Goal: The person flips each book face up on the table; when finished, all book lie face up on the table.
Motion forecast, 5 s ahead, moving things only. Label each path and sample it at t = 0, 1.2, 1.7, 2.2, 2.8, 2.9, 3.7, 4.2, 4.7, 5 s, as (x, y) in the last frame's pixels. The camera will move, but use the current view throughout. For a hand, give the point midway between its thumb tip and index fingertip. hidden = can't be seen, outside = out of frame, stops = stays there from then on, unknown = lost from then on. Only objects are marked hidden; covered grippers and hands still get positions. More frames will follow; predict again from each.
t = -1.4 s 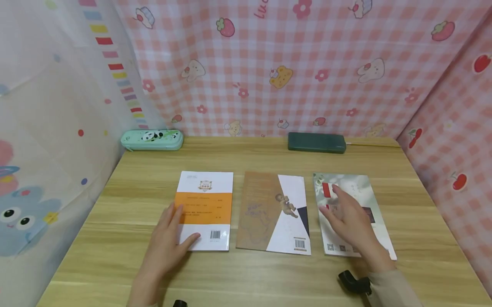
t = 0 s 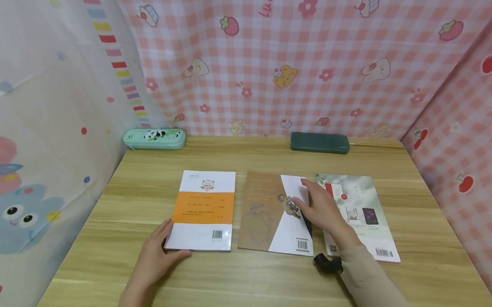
orange and white illustrated book: (204, 208) (204, 208) (204, 208) (204, 208) (204, 208) (204, 208) (204, 208) (202, 208) (202, 202) (202, 195)
right hand: (293, 188) (267, 183) (256, 182) (245, 180) (236, 180) (236, 179) (231, 175) (230, 174) (231, 165) (232, 158)

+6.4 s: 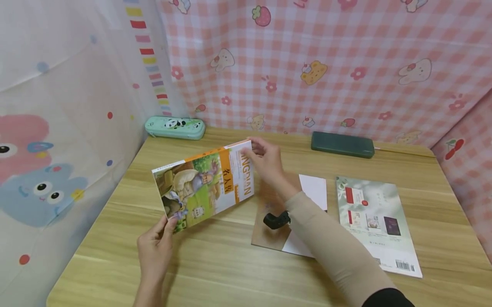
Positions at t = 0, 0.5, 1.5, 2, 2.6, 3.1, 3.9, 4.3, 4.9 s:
orange and white illustrated book: (206, 184) (203, 189) (211, 202) (213, 201) (212, 202) (213, 200) (218, 200) (220, 199) (221, 197)
left hand: (175, 213) (171, 211) (174, 209) (176, 196) (175, 187) (177, 193) (187, 208) (192, 210) (192, 206)
right hand: (243, 144) (236, 152) (233, 166) (243, 170) (248, 190) (250, 187) (249, 178) (246, 175) (247, 170)

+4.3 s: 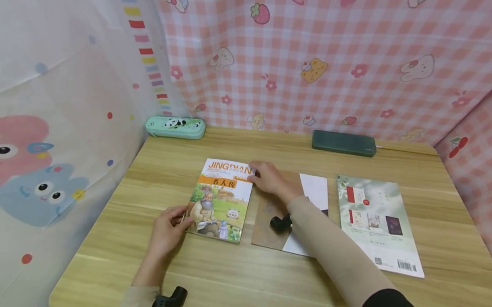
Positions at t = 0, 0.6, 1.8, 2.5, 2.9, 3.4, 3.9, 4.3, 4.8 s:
left hand: (192, 209) (193, 206) (237, 210) (254, 219) (262, 226) (267, 229) stops
right hand: (246, 175) (247, 169) (281, 178) (303, 180) (313, 179) (320, 179) (322, 178) (322, 180) (327, 180)

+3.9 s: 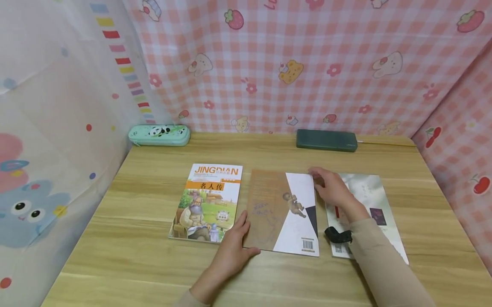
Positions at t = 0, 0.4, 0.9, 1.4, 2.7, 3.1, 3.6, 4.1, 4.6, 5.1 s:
brown and white art book: (281, 210) (282, 212) (285, 211) (286, 209) (292, 183) (284, 185) (279, 191) (278, 197) (277, 202) (277, 203)
left hand: (253, 230) (253, 230) (255, 231) (255, 231) (254, 214) (248, 211) (246, 211) (244, 213) (252, 220) (248, 205)
right hand: (307, 176) (307, 178) (311, 178) (315, 174) (327, 149) (321, 148) (311, 150) (296, 160) (289, 165) (292, 174)

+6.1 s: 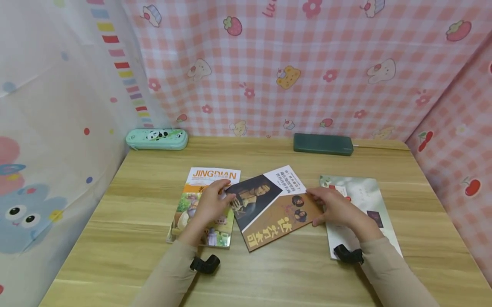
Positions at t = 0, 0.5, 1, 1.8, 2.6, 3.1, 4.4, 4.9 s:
brown and white art book: (274, 206) (272, 205) (277, 205) (280, 205) (284, 209) stops
left hand: (233, 186) (233, 195) (241, 211) (252, 215) (254, 227) (264, 219) (299, 230) (314, 234)
right hand: (304, 205) (306, 195) (305, 185) (303, 177) (300, 179) (305, 177) (339, 182) (349, 181)

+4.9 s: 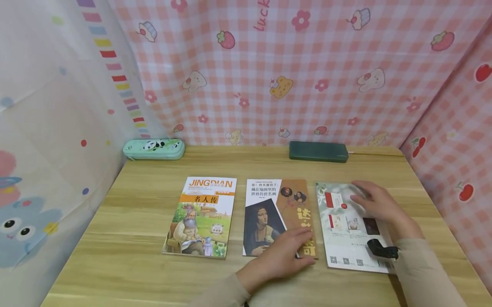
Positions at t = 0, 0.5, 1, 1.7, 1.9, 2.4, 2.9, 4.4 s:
pale green and white magazine: (354, 225) (354, 225) (354, 225) (355, 225) (356, 227) (356, 226) (359, 225) (365, 212)
left hand: (310, 241) (317, 244) (322, 248) (325, 249) (326, 249) (326, 248) (324, 249) (318, 230)
right hand: (344, 187) (353, 186) (357, 187) (360, 186) (361, 186) (368, 189) (372, 189) (388, 176)

